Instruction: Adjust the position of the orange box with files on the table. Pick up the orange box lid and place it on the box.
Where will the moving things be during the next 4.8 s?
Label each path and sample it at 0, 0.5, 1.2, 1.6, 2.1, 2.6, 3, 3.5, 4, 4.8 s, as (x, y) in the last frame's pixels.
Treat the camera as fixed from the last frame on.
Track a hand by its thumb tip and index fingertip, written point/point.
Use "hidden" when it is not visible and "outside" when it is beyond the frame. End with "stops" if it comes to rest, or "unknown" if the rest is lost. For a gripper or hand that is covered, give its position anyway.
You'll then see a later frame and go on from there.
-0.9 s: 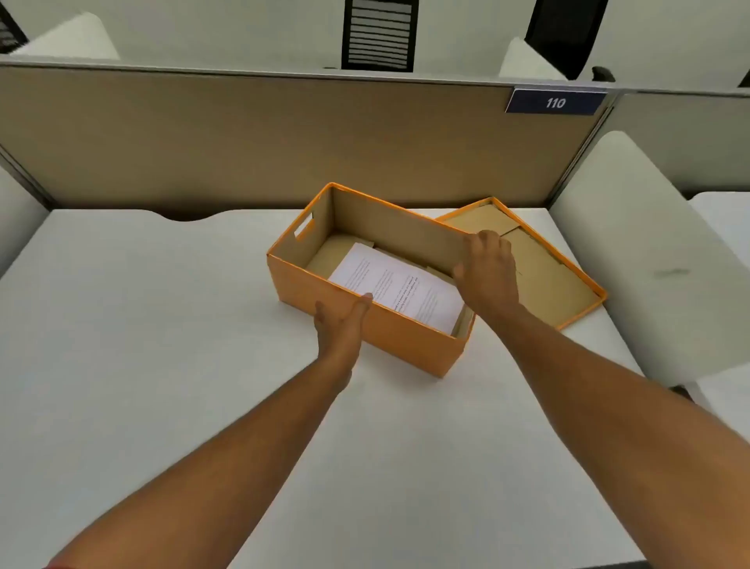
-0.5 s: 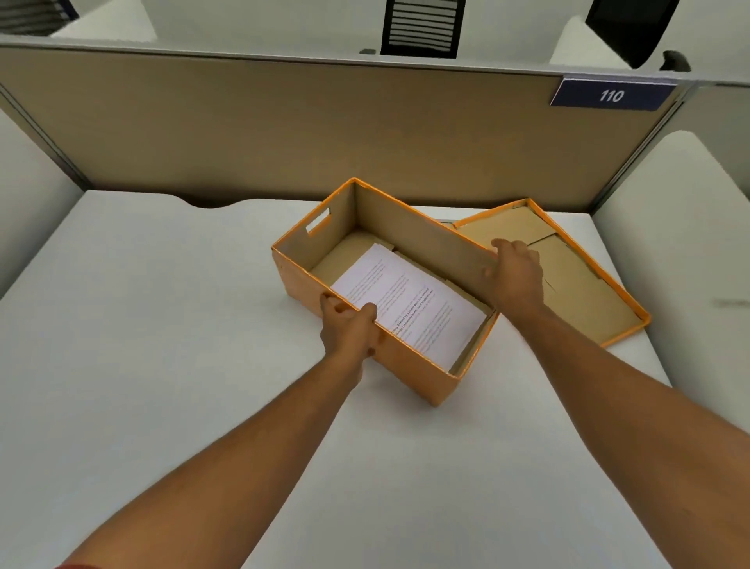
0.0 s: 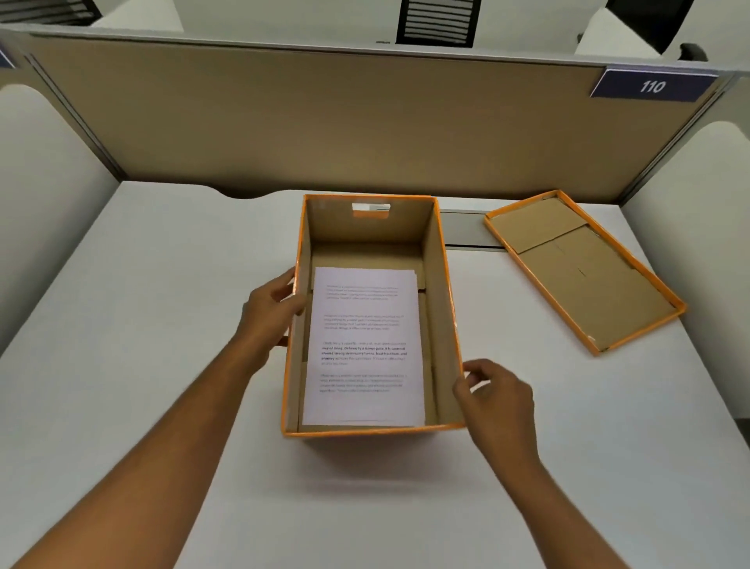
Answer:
orange cardboard box: (371, 319) (362, 342) (340, 379) (336, 386) stops
orange box lid: (582, 269) (582, 269) (582, 269) (582, 269) (582, 269) (568, 293) (551, 358) (549, 399) (559, 387) (488, 374)
left hand: (307, 293)/(298, 265) (296, 284)/(289, 277) (265, 329)/(270, 318) (279, 342)/(255, 307) (486, 379)/(480, 330) (542, 388)/(534, 353) (558, 412)/(550, 385) (557, 474)/(551, 428) (595, 424)/(562, 393) (541, 371)/(527, 353)
right hand: (461, 381)/(460, 371) (440, 306)/(439, 308) (415, 349)/(425, 342) (416, 347)/(424, 342) (529, 337)/(543, 323) (552, 385)/(564, 366) (573, 428)/(566, 425) (601, 432)/(608, 402) (665, 362)/(676, 339) (551, 404)/(548, 397)

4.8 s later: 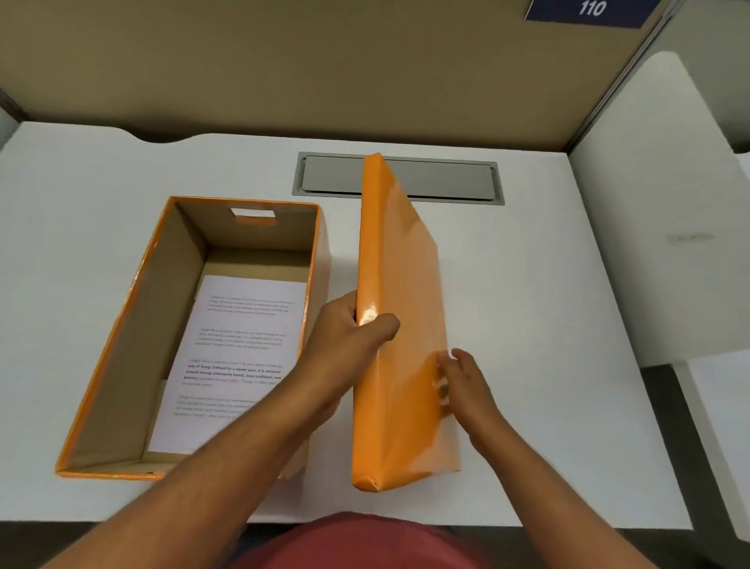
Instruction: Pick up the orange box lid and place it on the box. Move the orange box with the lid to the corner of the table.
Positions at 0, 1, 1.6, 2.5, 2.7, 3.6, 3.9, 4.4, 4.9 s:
orange cardboard box: (211, 338) (211, 338) (211, 338) (211, 338) (218, 348) (218, 354) (185, 330) outside outside
orange box lid: (402, 326) (232, 331) (251, 337) (246, 338) (229, 334) (225, 338) (196, 314) outside outside
left hand: (397, 315)/(395, 298) (104, 316)/(120, 296) (138, 239)/(143, 229) (130, 247)/(132, 237) (115, 317)/(127, 298) (131, 332)/(130, 307) (88, 307)/(96, 283) outside outside
right hand: (442, 352)/(449, 347) (267, 360)/(302, 329) (301, 258)/(318, 240) (287, 262)/(325, 250) (260, 345)/(296, 323) (243, 360)/(294, 330) (199, 330)/(258, 303) outside/(35, 227) outside

